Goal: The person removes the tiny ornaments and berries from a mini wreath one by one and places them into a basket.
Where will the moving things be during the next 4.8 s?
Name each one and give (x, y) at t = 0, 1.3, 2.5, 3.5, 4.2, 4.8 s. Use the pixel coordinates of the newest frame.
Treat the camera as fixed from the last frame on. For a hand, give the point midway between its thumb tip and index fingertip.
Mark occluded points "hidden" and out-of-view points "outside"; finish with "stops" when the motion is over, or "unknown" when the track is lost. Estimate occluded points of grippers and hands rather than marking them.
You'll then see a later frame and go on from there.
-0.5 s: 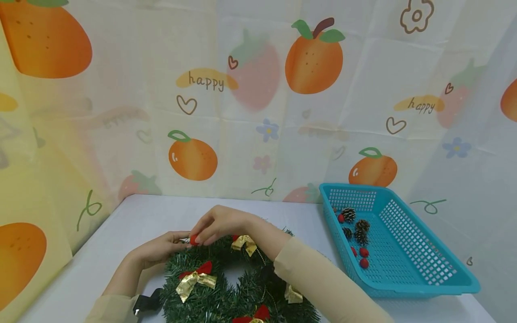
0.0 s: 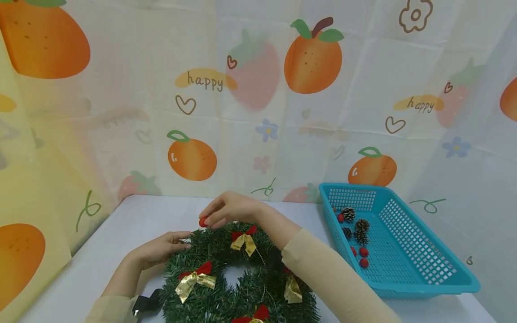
small red berry ornament: (203, 222) (261, 190) (323, 187) (342, 203) (351, 219) hidden
right hand: (199, 220) (257, 189) (318, 185) (337, 201) (345, 219) (347, 219)

